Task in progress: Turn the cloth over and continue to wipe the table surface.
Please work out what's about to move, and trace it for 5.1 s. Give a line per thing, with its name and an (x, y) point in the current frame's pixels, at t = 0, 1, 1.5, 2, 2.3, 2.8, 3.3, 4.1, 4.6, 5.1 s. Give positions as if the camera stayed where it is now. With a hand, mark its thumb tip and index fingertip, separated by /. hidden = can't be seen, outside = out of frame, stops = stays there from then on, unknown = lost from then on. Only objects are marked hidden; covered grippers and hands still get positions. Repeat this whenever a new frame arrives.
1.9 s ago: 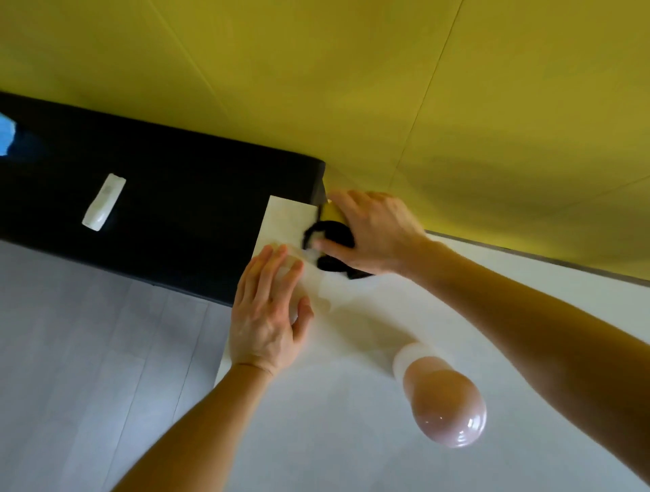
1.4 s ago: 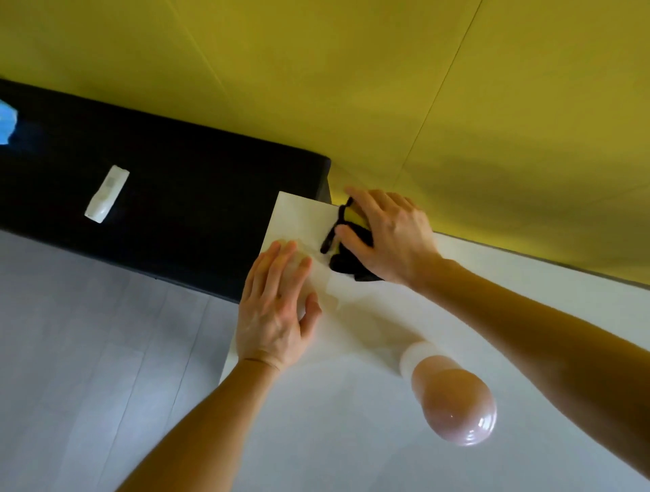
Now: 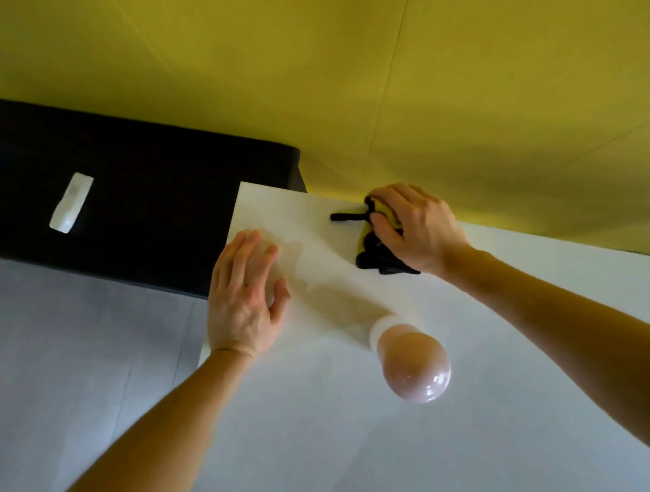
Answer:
yellow and black cleaning cloth: (384, 237) (429, 248) (488, 260) (480, 251) (602, 279) (541, 267) (488, 256) outside (597, 282) outside
left hand: (278, 273)/(268, 244) (311, 356)/(293, 324) (492, 383)/(490, 343) (488, 380)/(492, 338) (484, 379)/(489, 337) (484, 382)/(483, 335) (486, 372)/(476, 335) (549, 332)/(538, 296) (547, 329)/(540, 293) (585, 337)/(559, 302)
right hand: (375, 209)/(374, 196) (430, 225)/(429, 217) (492, 245)/(492, 225) (477, 237)/(492, 226) (611, 263)/(613, 242) (548, 254)/(550, 239) (488, 252)/(499, 238) outside (625, 252)/(612, 254) outside

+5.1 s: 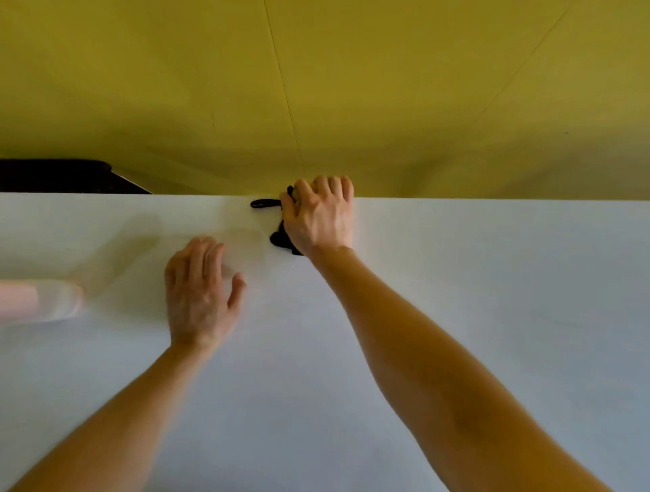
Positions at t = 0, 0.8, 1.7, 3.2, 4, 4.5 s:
yellow and black cleaning cloth: (291, 223) (401, 223) (432, 217) (481, 223) (614, 219) (558, 224)
left hand: (235, 270)/(215, 245) (343, 269)/(327, 240) (345, 268)/(327, 239) (481, 271)/(460, 238) (510, 280)/(493, 247) (509, 278)/(490, 248)
right hand: (286, 194)/(302, 204) (399, 196)/(403, 197) (440, 189)/(446, 194) (478, 201)/(484, 202) (619, 191)/(619, 197) (565, 197)/(562, 195)

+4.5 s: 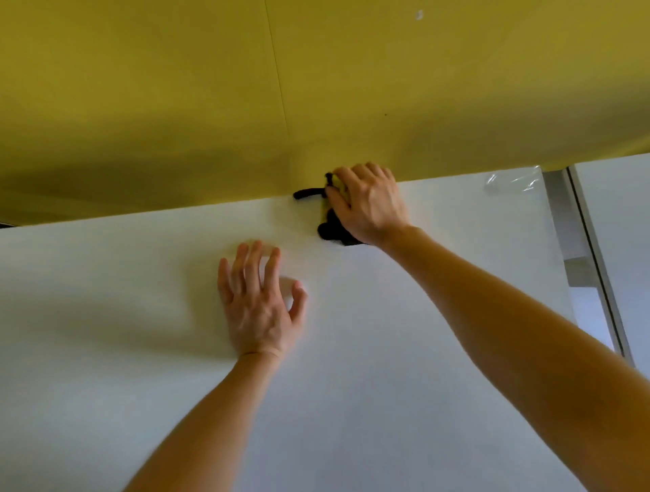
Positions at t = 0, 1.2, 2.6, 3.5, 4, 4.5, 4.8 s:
yellow and black cleaning cloth: (339, 213) (326, 213) (486, 187) (522, 259) (609, 386) outside outside
left hand: (290, 276)/(270, 248) (306, 270)/(290, 243) (397, 243)/(379, 215) (397, 245)/(381, 218) (405, 261)/(385, 233) outside outside
right hand: (333, 186)/(342, 183) (314, 193)/(325, 190) (479, 162)/(490, 170) (548, 239)/(552, 249) outside/(646, 388) outside outside

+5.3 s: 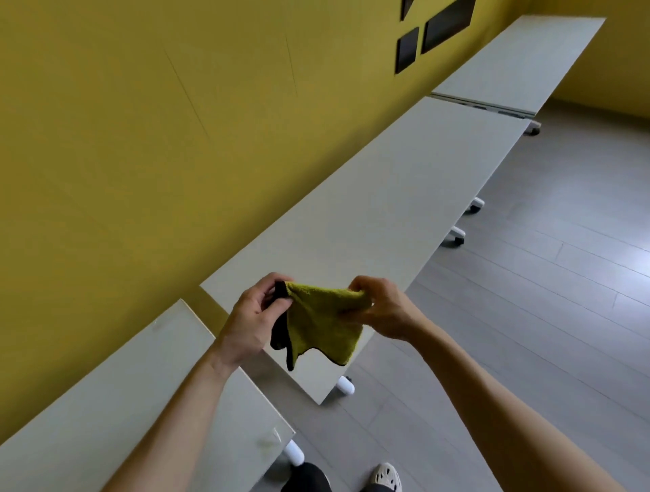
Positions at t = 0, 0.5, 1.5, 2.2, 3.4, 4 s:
yellow and black cleaning cloth: (320, 323) (321, 333) (295, 312) (269, 299) (239, 296) (220, 282)
left hand: (287, 298)/(297, 292) (273, 336)/(272, 309) (265, 326)/(241, 278) (250, 317)/(217, 276) (244, 320)/(185, 322) (245, 322)/(185, 320)
right hand: (341, 318)/(347, 300) (335, 309)/(339, 284) (279, 328)/(281, 300) (263, 316)/(251, 296) (235, 310)/(216, 300) (211, 290)/(200, 276)

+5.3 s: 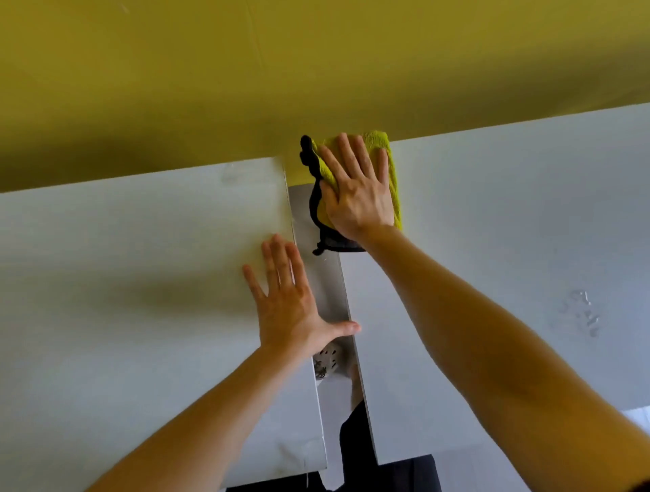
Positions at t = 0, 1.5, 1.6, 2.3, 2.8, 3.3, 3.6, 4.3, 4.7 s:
yellow and black cleaning cloth: (354, 191) (466, 264) (478, 258) (393, 363) (407, 395) (426, 395) (592, 374) (604, 308) (580, 255)
left hand: (363, 323)/(286, 242) (343, 240)/(336, 193) (342, 240)/(334, 193) (351, 302)/(370, 250) (381, 326)/(409, 272) (378, 336)/(406, 275) (403, 337)/(416, 278) (462, 333)/(491, 229) (468, 334)/(495, 227)
right hand: (325, 179)/(326, 143) (450, 249)/(457, 217) (455, 243)/(478, 210) (358, 352)/(382, 310) (359, 396)/(388, 350) (382, 395)/(413, 353) (566, 350)/(614, 326) (566, 292)/(600, 254) (554, 246)/(569, 205)

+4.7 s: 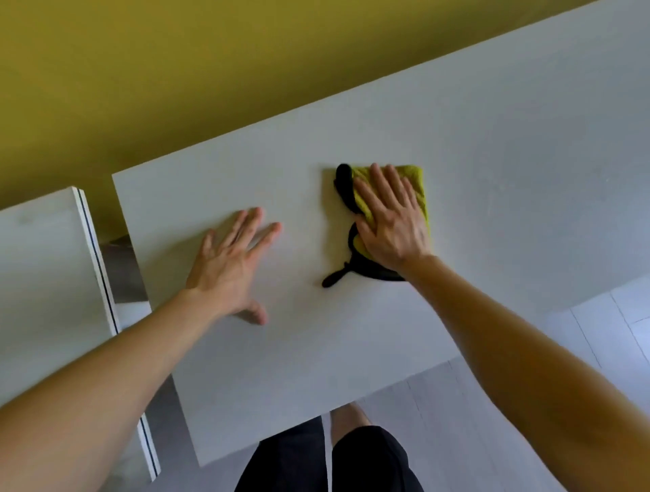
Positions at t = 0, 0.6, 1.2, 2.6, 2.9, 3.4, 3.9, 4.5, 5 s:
yellow and black cleaning cloth: (384, 220) (334, 256) (273, 240) (382, 113) (261, 188) (357, 159) (415, 120) (407, 144) (473, 121)
left hand: (275, 321)/(276, 212) (247, 277)/(237, 177) (244, 269)/(208, 170) (244, 262)/(192, 165) (242, 268)/(195, 177) (360, 260)/(308, 168) stops
right hand: (359, 217)/(361, 175) (317, 261)/(301, 225) (253, 260)/(230, 222) (355, 117)/(369, 93) (240, 210)/(216, 168) (337, 176)/(320, 135) (377, 133)/(386, 90) (384, 157)/(385, 113) (442, 128)/(452, 87)

